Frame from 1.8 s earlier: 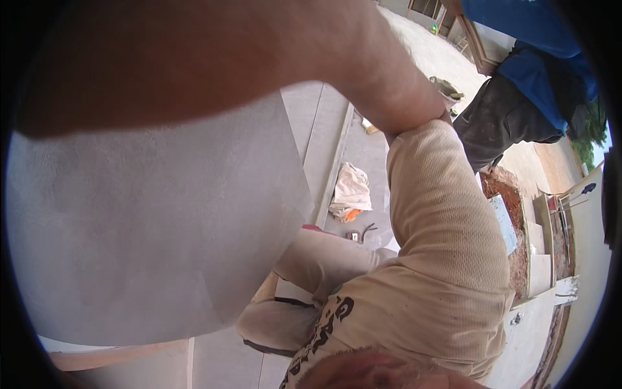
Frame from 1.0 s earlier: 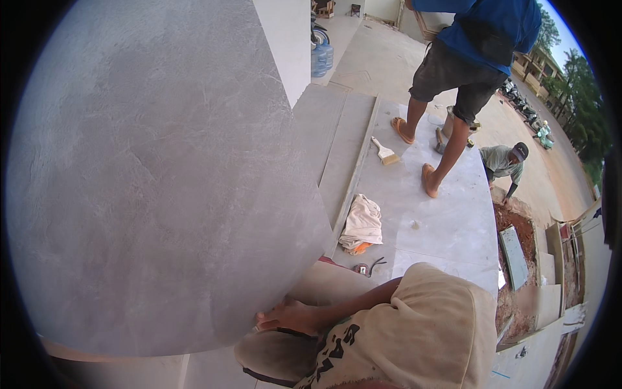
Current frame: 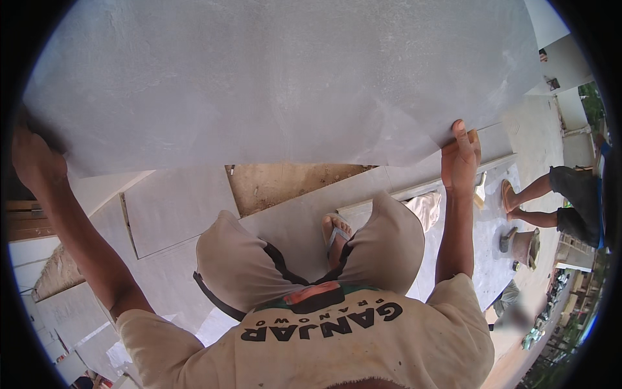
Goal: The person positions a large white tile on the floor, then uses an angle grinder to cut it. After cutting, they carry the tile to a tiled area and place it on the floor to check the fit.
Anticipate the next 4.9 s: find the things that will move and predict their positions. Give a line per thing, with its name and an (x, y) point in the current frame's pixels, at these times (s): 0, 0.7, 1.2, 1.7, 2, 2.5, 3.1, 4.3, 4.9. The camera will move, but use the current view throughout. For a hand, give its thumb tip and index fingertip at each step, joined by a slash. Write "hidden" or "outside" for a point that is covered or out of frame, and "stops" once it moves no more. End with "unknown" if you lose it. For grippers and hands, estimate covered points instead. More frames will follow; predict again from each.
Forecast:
large light grey tile: (282, 68) (281, 148) stops
right hand: (462, 119)/(457, 124) (373, 126)/(381, 131) (353, 128)/(358, 133) (352, 128)/(358, 132) (356, 126)/(367, 128) (354, 126)/(359, 132) (352, 125)/(359, 133) (351, 128)/(356, 131) (353, 124)/(356, 131)

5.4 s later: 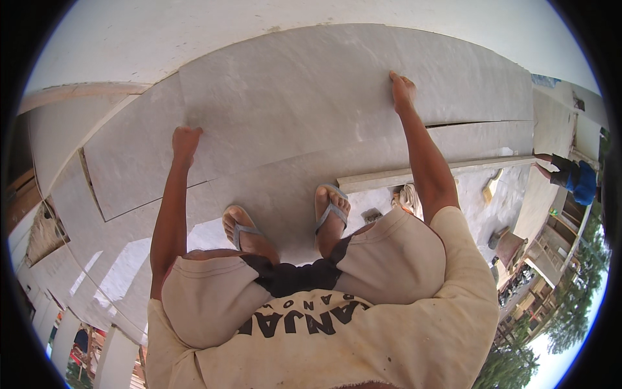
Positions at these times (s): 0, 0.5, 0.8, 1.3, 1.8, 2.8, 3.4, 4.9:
left hand: (200, 130)/(192, 138) (200, 126)/(189, 135) (201, 129)/(193, 137) (201, 128)/(197, 132) (202, 127)/(199, 128) (200, 129)/(195, 130) (193, 126)/(188, 128) (183, 127)/(178, 130)
right hand: (390, 73)/(391, 81) (390, 71)/(391, 84) (391, 73)/(393, 86) (391, 72)/(391, 80) (391, 72)/(391, 83) (390, 72)/(390, 81) (387, 72)/(388, 79) (378, 69)/(383, 75)

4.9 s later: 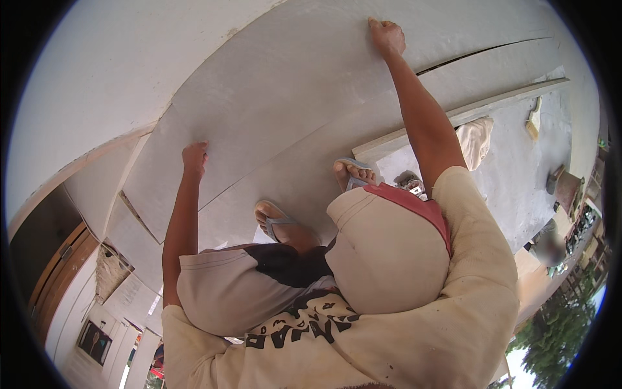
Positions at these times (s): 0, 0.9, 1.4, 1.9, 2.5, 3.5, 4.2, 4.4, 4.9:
large light grey tile: (280, 76) (280, 83) (280, 80) (279, 81) (279, 77) (281, 86) (248, 364) outside outside
left hand: (206, 140)/(202, 144) (210, 139)/(207, 141) (210, 140)/(208, 143) (212, 141)/(210, 143) (209, 142)/(207, 143) (195, 147)/(199, 150) (182, 372)/(193, 366) outside outside
right hand: (371, 20)/(381, 25) (377, 19)/(386, 23) (376, 20)/(383, 27) (377, 21)/(383, 32) (376, 21)/(383, 29) (387, 23)/(394, 35) (516, 124)/(488, 136) outside/(430, 304) outside

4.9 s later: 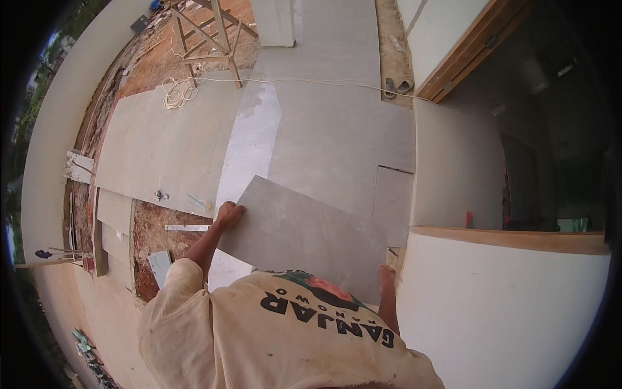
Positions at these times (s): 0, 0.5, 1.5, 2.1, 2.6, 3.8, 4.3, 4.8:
large light grey tile: (306, 238) (268, 189) (193, 117) (164, 97) (141, 99) (115, 86) (118, 72) (121, 60)
left hand: (242, 208)/(237, 212) (203, 214)/(205, 220) (163, 175)/(168, 183) (145, 151)/(151, 156) (125, 152)/(129, 156) (97, 122)/(100, 123) (99, 102)/(101, 103) (103, 85)/(104, 86)
right hand: (380, 265)/(379, 268) (342, 156)/(347, 159) (228, 69)/(233, 69) (181, 55)/(184, 55) (154, 63)/(157, 64) (127, 62)/(131, 62) (131, 51)/(134, 50) (134, 43)/(137, 42)

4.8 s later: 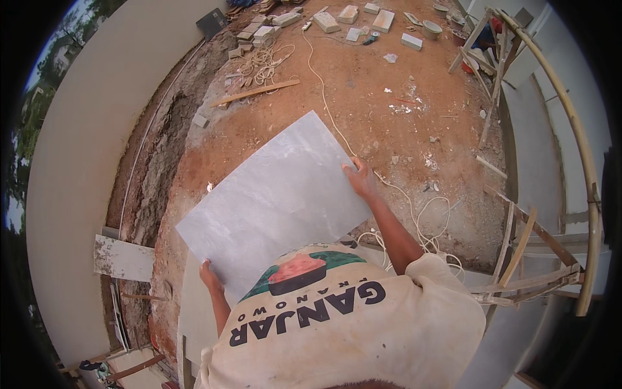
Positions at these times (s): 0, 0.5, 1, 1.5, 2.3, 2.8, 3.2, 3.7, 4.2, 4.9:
large light grey tile: (277, 202) (282, 119) (303, 45) (313, 6) outside (345, 0) (344, 17) (342, 21) stops
left hand: (207, 261)/(212, 261) (212, 163)/(215, 165) (239, 82)/(240, 87) (265, 26)/(265, 31) outside/(306, 2) (327, 15)/(325, 18) (331, 30)/(328, 33) stops
right hand: (345, 167)/(349, 163) (340, 103)/(344, 105) (348, 33)/(352, 36) (355, 2)/(358, 5) outside outside (358, 9)/(363, 11) (355, 14)/(358, 16) (356, 16)/(359, 14) (353, 29)/(356, 34)

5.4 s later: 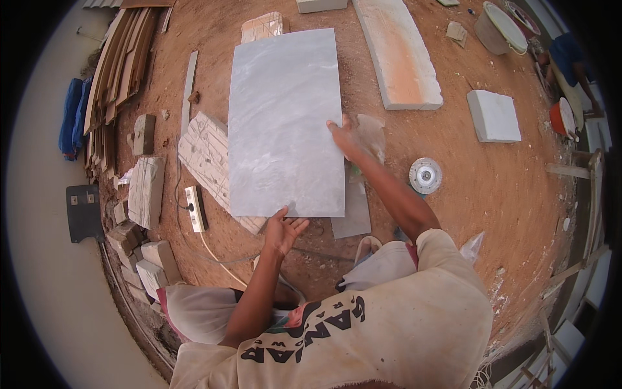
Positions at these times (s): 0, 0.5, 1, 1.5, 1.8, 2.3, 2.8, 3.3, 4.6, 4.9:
large light grey tile: (286, 122) (286, 123) (285, 144) stops
teal angle grinder: (420, 191) (420, 191) (420, 191) (418, 193) (422, 183) (409, 212) (396, 215) (388, 226) (378, 245) (376, 260)
left hand: (286, 206)/(294, 208) (314, 206)/(313, 207) (275, 255)/(287, 228) (349, 214)/(345, 199) (381, 241)/(379, 206) (377, 276)/(379, 244) (373, 267)/(369, 241) (367, 274)/(366, 250) (303, 214)/(312, 180) (301, 214)/(308, 180)
right hand: (329, 122)/(343, 116) (330, 122)/(342, 118) (427, 174)/(432, 174) (407, 195)/(418, 191) (420, 180)/(415, 170) (412, 204)/(403, 194) (390, 212)/(387, 209) (379, 225)/(384, 219) (363, 249)/(390, 231) (362, 261)/(389, 247)

